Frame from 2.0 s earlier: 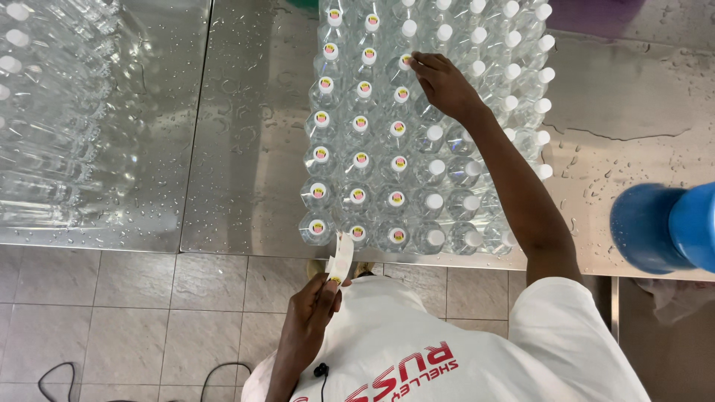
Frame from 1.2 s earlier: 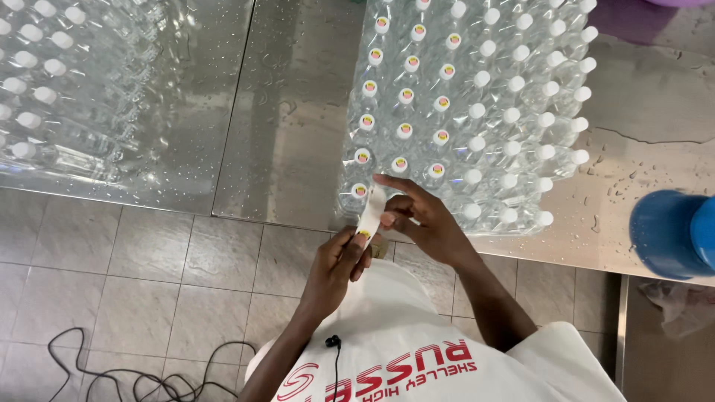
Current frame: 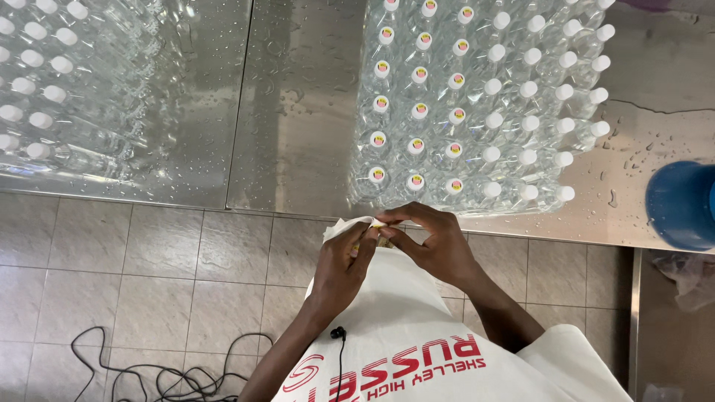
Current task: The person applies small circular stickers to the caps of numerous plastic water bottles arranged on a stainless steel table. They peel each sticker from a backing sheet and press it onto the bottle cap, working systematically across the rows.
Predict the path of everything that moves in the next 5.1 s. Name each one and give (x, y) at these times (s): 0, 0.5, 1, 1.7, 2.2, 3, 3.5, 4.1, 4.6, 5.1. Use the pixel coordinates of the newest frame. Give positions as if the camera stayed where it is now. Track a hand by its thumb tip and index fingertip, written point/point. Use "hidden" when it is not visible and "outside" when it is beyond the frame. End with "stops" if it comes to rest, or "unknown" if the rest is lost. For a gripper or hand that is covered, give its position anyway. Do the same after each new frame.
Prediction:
white sticker backing strip: (366, 227) (379, 218) (406, 216) (416, 204) (417, 195) (416, 196) (412, 201) (397, 215) (377, 220) (389, 208)
small round yellow-pink sticker: (379, 223) (412, 214) (486, 45) outside stops
left hand: (375, 230)/(382, 245) (407, 223)/(409, 235) (405, 231)/(421, 243) (411, 219)/(428, 234) (413, 214)/(427, 230) (412, 213)/(425, 229) (407, 218)/(422, 233) (392, 231)/(408, 245) (373, 232)/(390, 246) (373, 233)/(392, 244)
right hand: (385, 231)/(381, 214) (420, 217)/(412, 208) (496, 50)/(489, 48) outside outside outside outside (472, 12)/outside (458, 98)/(447, 85) (397, 212)/(400, 173)

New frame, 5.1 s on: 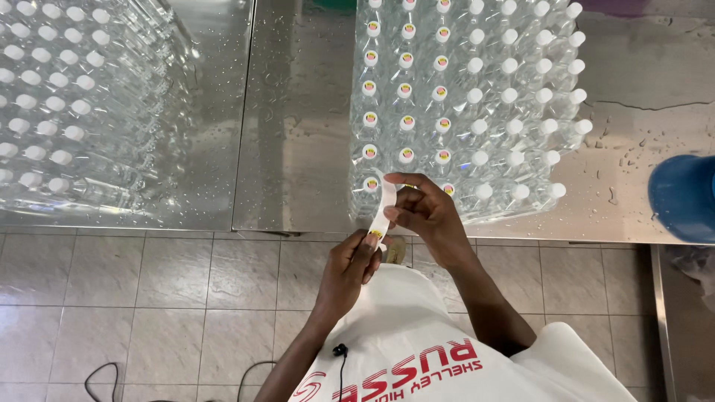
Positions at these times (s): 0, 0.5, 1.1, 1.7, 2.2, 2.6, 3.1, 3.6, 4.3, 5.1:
white sticker backing strip: (383, 212) (375, 214) (367, 228) (381, 226) (406, 213) (407, 211) (409, 207) (407, 208) (401, 211) (388, 188)
small round yellow-pink sticker: (375, 234) (371, 227) (383, 225) (407, 222) (454, 87) outside outside outside outside hidden
left hand: (370, 237)/(389, 246) (363, 244)/(381, 244) (380, 236)/(389, 239) (401, 227)/(405, 244) (397, 231)/(413, 244) (402, 229)/(419, 241) (407, 219)/(425, 232) (406, 220)/(422, 232) (397, 225)/(414, 237) (383, 205)/(402, 213)
right hand: (391, 215)/(391, 178) (386, 202)/(399, 166) (388, 233)/(383, 222) (415, 220)/(405, 216) (460, 92)/(454, 93) outside outside outside outside (402, 192)/(392, 165)

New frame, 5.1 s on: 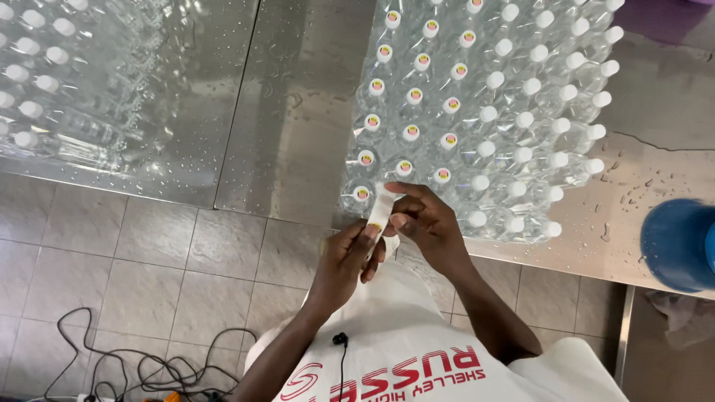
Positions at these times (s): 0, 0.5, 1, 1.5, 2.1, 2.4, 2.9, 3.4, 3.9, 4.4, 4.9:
white sticker backing strip: (380, 210) (369, 230) (343, 247) (356, 239) (402, 227) (391, 244) (400, 233) (405, 229) (403, 228) (403, 230) (375, 229)
small round yellow-pink sticker: (374, 228) (367, 237) (361, 246) (388, 245) (467, 108) outside outside outside outside outside outside
left hand: (372, 228)/(390, 238) (355, 254)/(371, 253) (358, 260)/(374, 260) (382, 247)/(391, 255) (386, 249)/(402, 261) (386, 251)/(402, 267) (391, 249)/(409, 260) (397, 241)/(414, 254) (396, 243)/(413, 254) (395, 246)/(411, 259) (367, 239)/(387, 247)
right hand: (394, 217)/(389, 185) (373, 225)/(385, 195) (368, 257)/(368, 239) (401, 244)/(391, 235) (475, 109)/(472, 111) outside outside outside outside outside (498, 6)/(500, 3)

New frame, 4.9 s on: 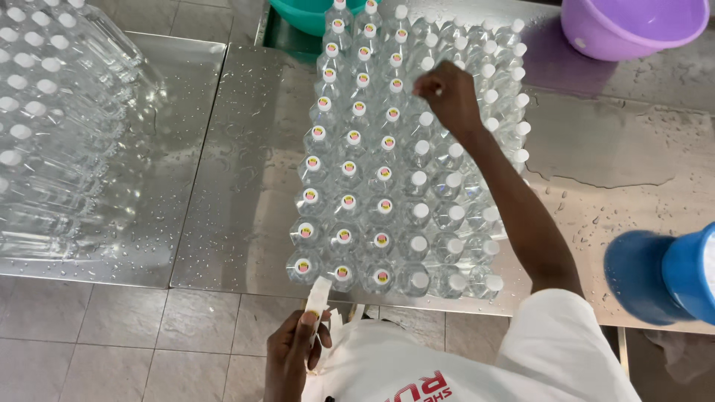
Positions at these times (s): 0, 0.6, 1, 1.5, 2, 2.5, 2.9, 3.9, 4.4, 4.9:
white sticker backing strip: (317, 301) (302, 297) (299, 309) (265, 333) (255, 343) (301, 320) (316, 324) hidden hidden (331, 324)
small round yellow-pink sticker: hidden (299, 309) (299, 318) (283, 331) (292, 343) (347, 267) (418, 56) (397, 18) stops
left hand: (308, 314)/(332, 319) (290, 310)/(314, 310) (287, 338)/(310, 334) (280, 342)/(297, 342) (285, 351)/(298, 356) (285, 348)/(299, 359) (309, 341)/(327, 348) unknown
right hand: (416, 89)/(416, 87) (327, 313)/(331, 288) (307, 310)/(317, 298) (282, 348)/(278, 332) (299, 345)/(292, 340) (352, 268)/(350, 262) (421, 51)/(420, 55) (402, 12)/(403, 18) (401, 23)/(399, 26) (412, 29)/(402, 23)

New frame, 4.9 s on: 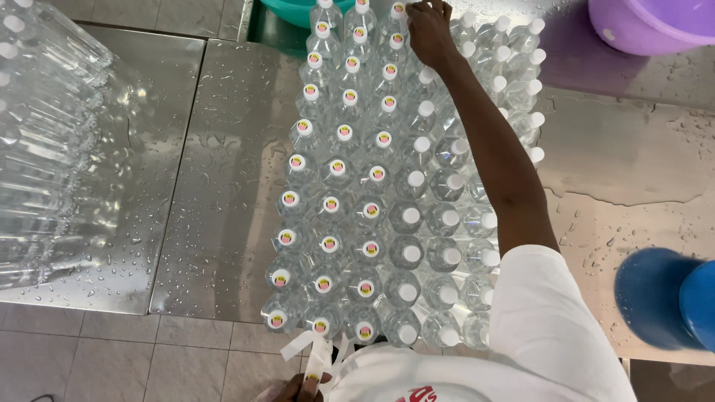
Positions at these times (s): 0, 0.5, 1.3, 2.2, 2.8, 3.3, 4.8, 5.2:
white sticker backing strip: (317, 360) (286, 358) outside outside (352, 401) (361, 396) outside outside
small round yellow-pink sticker: hidden (281, 375) outside outside (409, 321) (408, 325) (409, 334) (409, 334)
left hand: (313, 373)/(326, 378) (284, 374)/(301, 385) outside outside outside outside outside outside
right hand: (415, 20)/(404, 12) (418, 192)/(410, 193) outside outside (417, 320)/(412, 313) (414, 327)/(409, 321) outside outside

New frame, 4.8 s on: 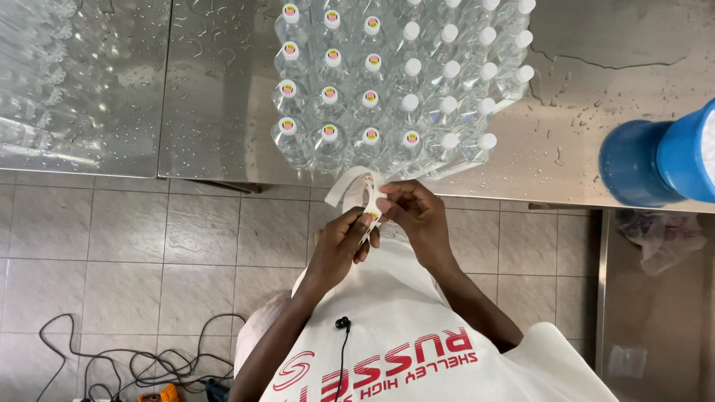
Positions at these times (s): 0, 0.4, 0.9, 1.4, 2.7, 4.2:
white sticker backing strip: (370, 199) (360, 214) (312, 240) (338, 241) (362, 198) (366, 200)
small round yellow-pink sticker: (371, 217) (356, 225) (332, 250) (351, 248) (411, 96) (410, 97)
left hand: (368, 218)/(382, 222) (347, 234)/(362, 235) (338, 248)/(350, 247) (345, 248)/(357, 258) (358, 220)/(373, 220) (358, 218)/(373, 222)
right hand: (382, 204)/(384, 189) (371, 212)/(377, 202) (347, 247)/(346, 236) (361, 240)/(356, 232) (416, 100)/(413, 97) (416, 109)/(410, 106)

